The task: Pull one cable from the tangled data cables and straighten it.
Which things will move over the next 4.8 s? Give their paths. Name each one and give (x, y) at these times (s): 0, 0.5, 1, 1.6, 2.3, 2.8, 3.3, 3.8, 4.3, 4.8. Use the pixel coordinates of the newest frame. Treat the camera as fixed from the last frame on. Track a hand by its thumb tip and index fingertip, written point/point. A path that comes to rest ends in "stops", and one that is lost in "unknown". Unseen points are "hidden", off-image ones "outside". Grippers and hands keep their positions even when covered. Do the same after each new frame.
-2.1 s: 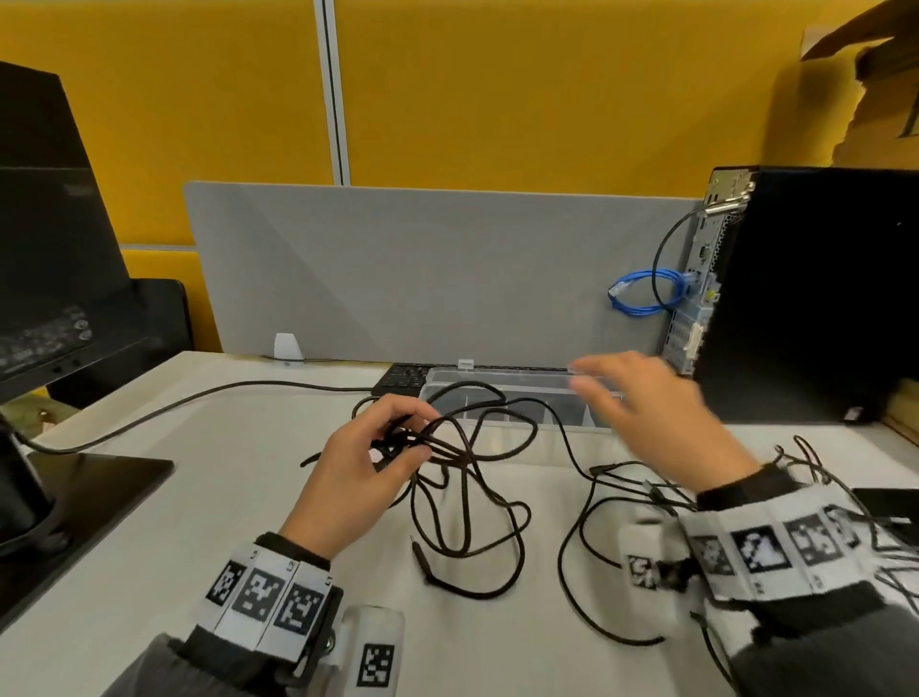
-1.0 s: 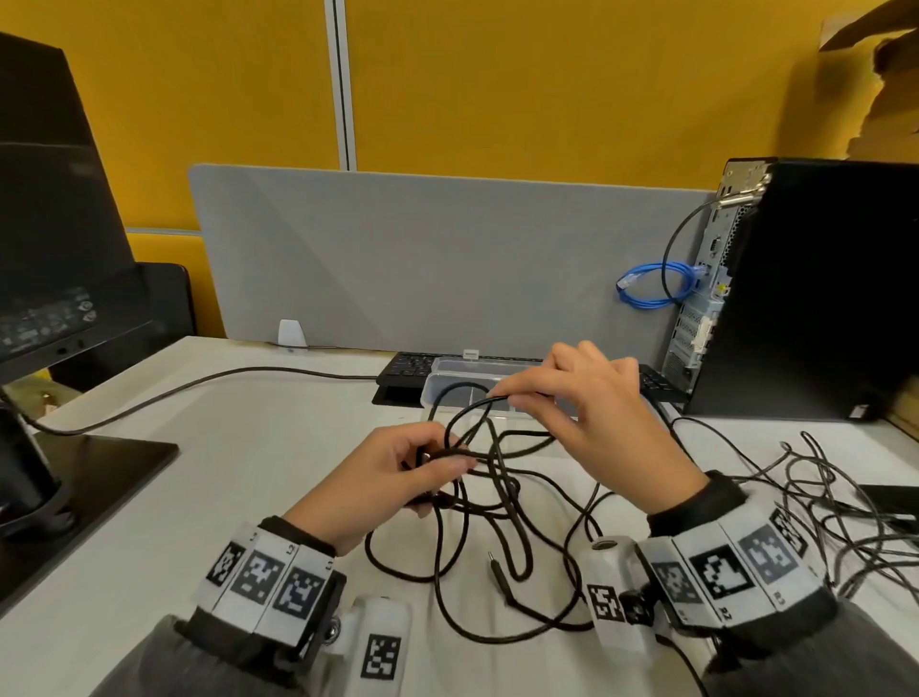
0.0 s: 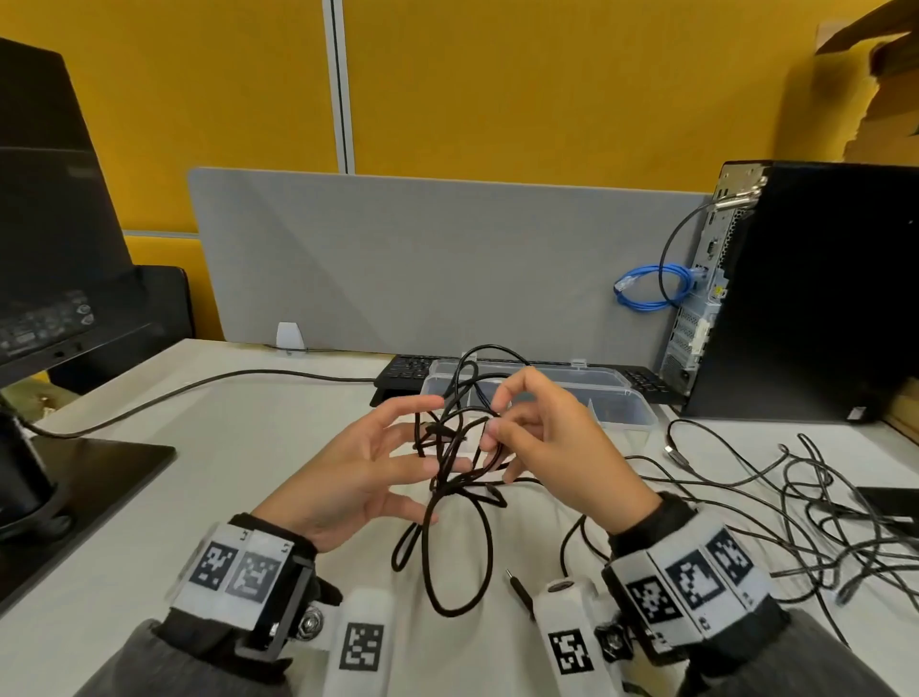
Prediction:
black data cable: (454, 474) (454, 487) (469, 455) (461, 486) (410, 486) (412, 477) (418, 478) (417, 489) (424, 493) (432, 512)
thin black data cable: (574, 525) (577, 536) (580, 526) (584, 514) (582, 516) (585, 492) (599, 494) (582, 483) (566, 521) (555, 526)
left hand: (451, 465)/(451, 402) (455, 451)/(453, 466) (441, 437)/(461, 383) (458, 449)/(464, 457) (377, 404)/(397, 420) (395, 423)/(402, 435) (393, 425)/(407, 435) (397, 429)/(397, 448) (417, 419)/(433, 436) (434, 428)/(458, 439)
right hand: (488, 419)/(494, 410) (473, 435)/(458, 419) (470, 433)/(465, 429) (518, 363)/(494, 374) (557, 417)/(545, 366) (629, 323)/(625, 360) (651, 364)/(659, 325) (668, 302)/(663, 345) (520, 436)/(518, 393) (507, 435)/(511, 465)

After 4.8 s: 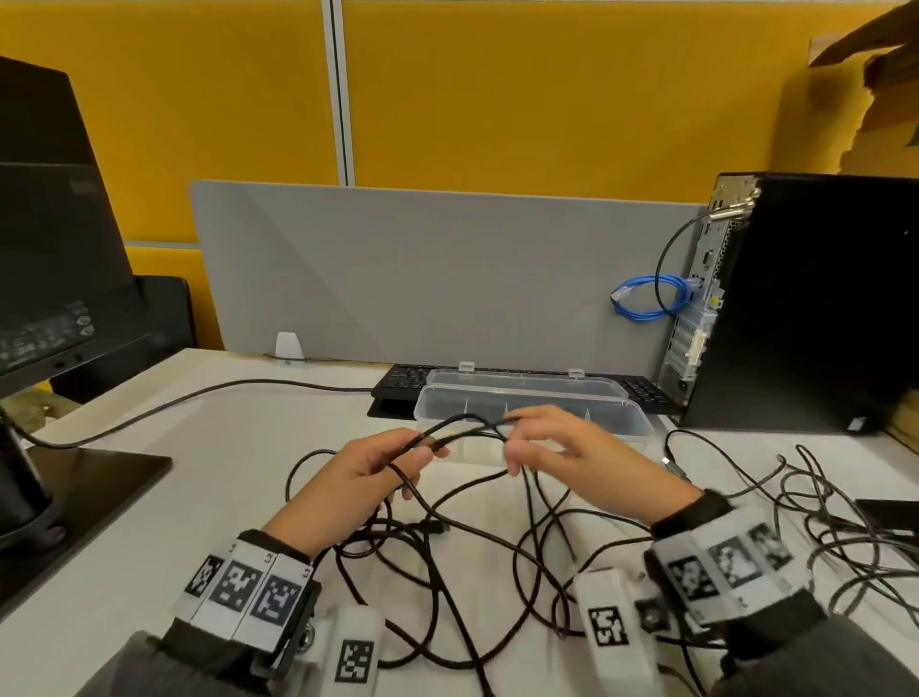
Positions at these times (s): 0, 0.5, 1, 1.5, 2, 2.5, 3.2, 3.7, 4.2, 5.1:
black data cable: (424, 525) (398, 511) (398, 507) (415, 506) (441, 498) (479, 501) (436, 509) (457, 564) (433, 512) (411, 463)
thin black data cable: (549, 539) (614, 544) (596, 512) (567, 537) (544, 533) (556, 507) (554, 513) (557, 527) (628, 525) (675, 507)
left hand: (427, 440)/(451, 451) (359, 419)/(379, 435) (406, 452)/(382, 443) (415, 452)/(396, 458) (394, 468)/(416, 432) (408, 454)/(418, 406) (309, 374)/(321, 401) (475, 507)/(491, 489) (381, 417)/(371, 442) (322, 387)/(327, 415)
right hand: (499, 448)/(504, 478) (734, 395)/(732, 359) (595, 360)/(599, 384) (552, 414)/(557, 357) (492, 422)/(490, 442) (572, 383)/(554, 398) (590, 428)/(575, 445) (558, 381)/(542, 400) (770, 343)/(756, 340) (712, 556)/(671, 524)

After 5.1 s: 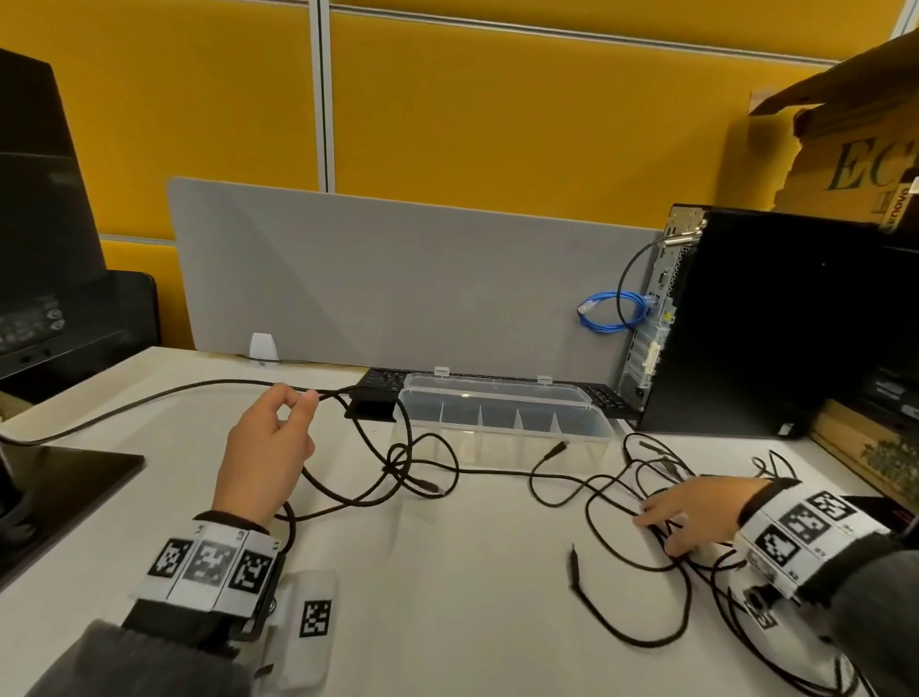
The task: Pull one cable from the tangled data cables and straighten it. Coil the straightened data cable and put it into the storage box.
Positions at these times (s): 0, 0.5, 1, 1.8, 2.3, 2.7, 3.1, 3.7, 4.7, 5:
black data cable: (395, 460) (385, 457) (390, 459) (451, 458) (450, 487) (483, 421) (502, 411) (483, 391) (510, 462) (461, 494)
thin black data cable: (632, 503) (627, 497) (691, 487) hidden hidden hidden hidden hidden hidden hidden
left hand: (311, 386)/(314, 413) (303, 372)/(314, 381) (302, 376)/(312, 383) (267, 380)/(288, 389) (400, 414)/(379, 350) (393, 421)/(365, 444) (338, 399)/(305, 436) (359, 409)/(349, 420) (458, 472)/(416, 499) (446, 435)/(412, 466)
right hand: (662, 544)/(628, 517) (629, 474)/(624, 460) (685, 437)/(692, 443) (591, 355)/(579, 380) (530, 401)/(498, 422) (579, 409)/(592, 412) (710, 383)/(717, 383) (574, 468)/(570, 435) (671, 381)/(655, 404) (491, 497)/(498, 379)

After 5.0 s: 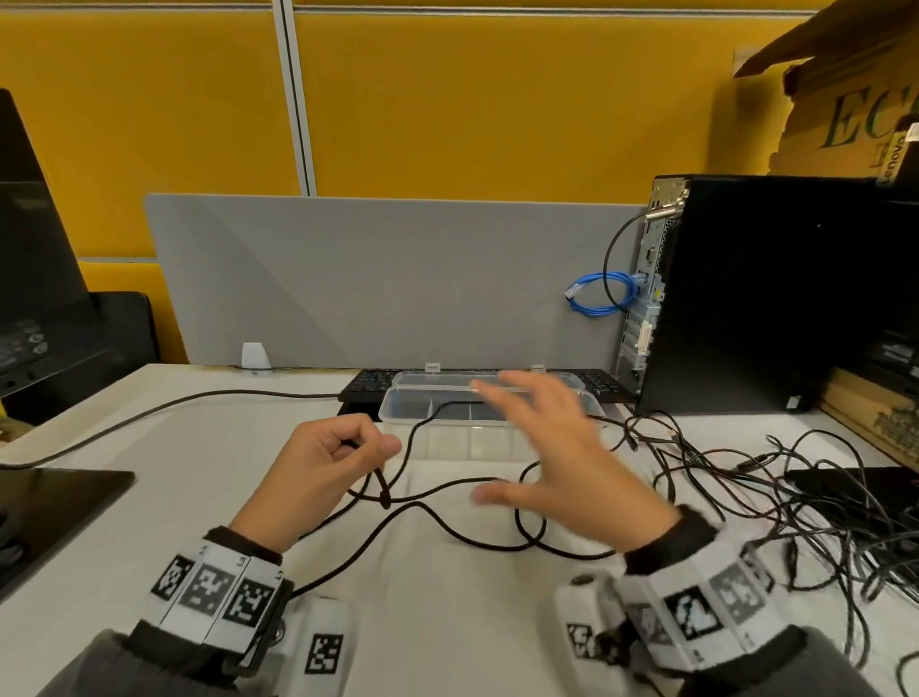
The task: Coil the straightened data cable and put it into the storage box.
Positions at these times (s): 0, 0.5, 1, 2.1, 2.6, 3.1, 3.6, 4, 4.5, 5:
black data cable: (431, 492) (461, 377) (413, 415) (433, 398) (439, 384) (474, 410) (466, 411) (484, 363) (425, 418) (439, 482)
left hand: (409, 431)/(381, 465) (335, 389)/(296, 423) (386, 408)/(375, 433) (428, 379)/(442, 416) (404, 401)/(421, 430) (460, 412)/(486, 433) (482, 424)/(463, 442) (369, 403)/(382, 432) (376, 388)/(431, 381) (443, 446)/(482, 522)
right hand: (461, 492)/(465, 371) (562, 361)/(587, 392) (513, 388)/(513, 333) (427, 451)/(437, 453) (587, 354)/(602, 284) (484, 378)/(459, 382) (503, 399)/(507, 348) (632, 336)/(625, 331) (443, 463)/(433, 475) (460, 415)/(453, 422)

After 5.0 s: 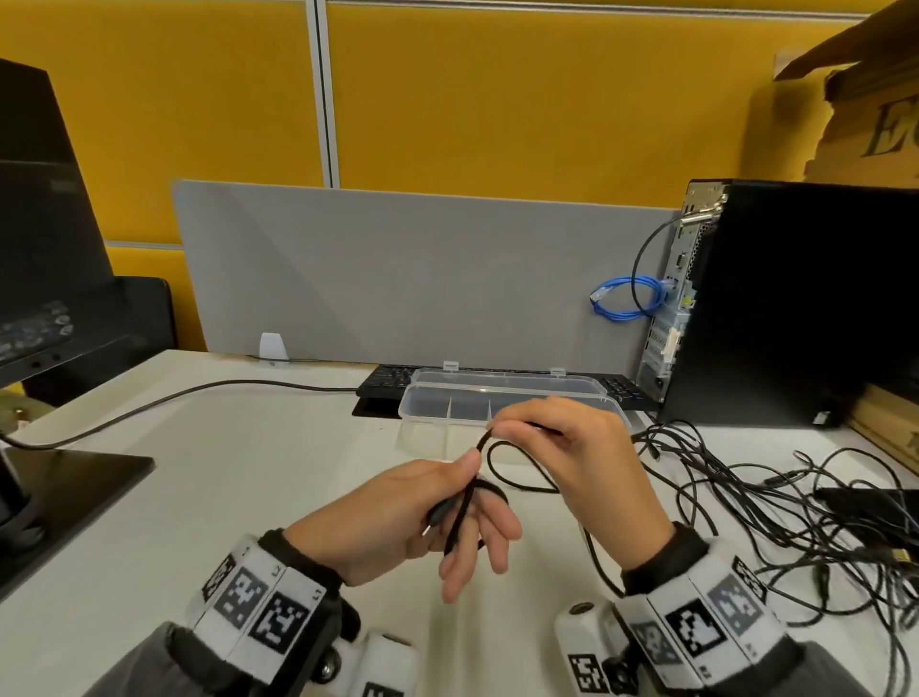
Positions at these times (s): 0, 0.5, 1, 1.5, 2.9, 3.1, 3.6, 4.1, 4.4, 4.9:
black data cable: (471, 486) (428, 491) (479, 408) (400, 454) (322, 383) (267, 378) (222, 394) (248, 394) (380, 415) (441, 468)
left hand: (477, 449)/(515, 529) (427, 414)/(452, 423) (311, 373)/(332, 396) (391, 403)/(428, 444) (271, 352)/(298, 377) (218, 353)/(245, 368) (178, 376)/(202, 380) (209, 371)/(233, 377) (363, 373)/(383, 419) (436, 417)/(441, 467)
right hand: (494, 417)/(485, 424) (446, 519)/(452, 557) (754, 366)/(771, 382) (451, 452)/(447, 471) (593, 433)/(602, 468) (670, 406)/(692, 449) (779, 340)/(789, 399) (786, 356)/(813, 338) (452, 489)/(458, 405) (527, 438)/(527, 457)

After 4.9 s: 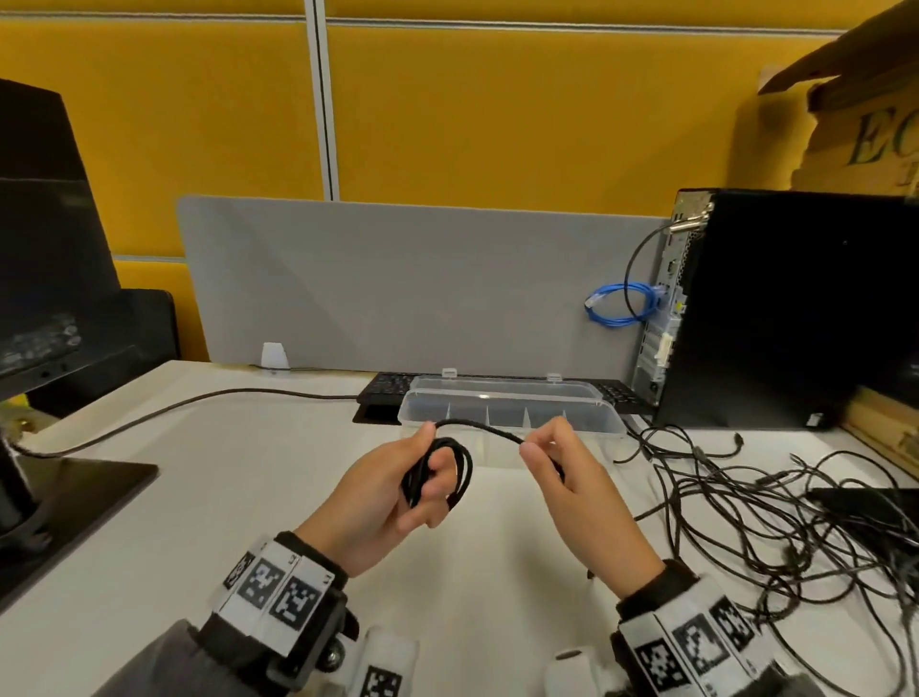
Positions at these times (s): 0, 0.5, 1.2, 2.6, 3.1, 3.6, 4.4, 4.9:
black data cable: (439, 469) (449, 504) (236, 397) (421, 472) (388, 437) (227, 402) (368, 424) (394, 431)
left hand: (433, 419)/(439, 467) (499, 492)/(488, 518) (261, 371)/(271, 398) (437, 469)/(483, 477) (461, 478)/(445, 418) (278, 374)/(273, 373) (399, 416)/(407, 430) (411, 415)/(457, 411)
right hand: (522, 439)/(523, 458) (461, 518)/(478, 539) (723, 410)/(733, 417) (464, 385)/(455, 397) (422, 457)/(423, 460) (683, 420)/(714, 437) (469, 399)/(463, 415) (426, 475)/(408, 475)

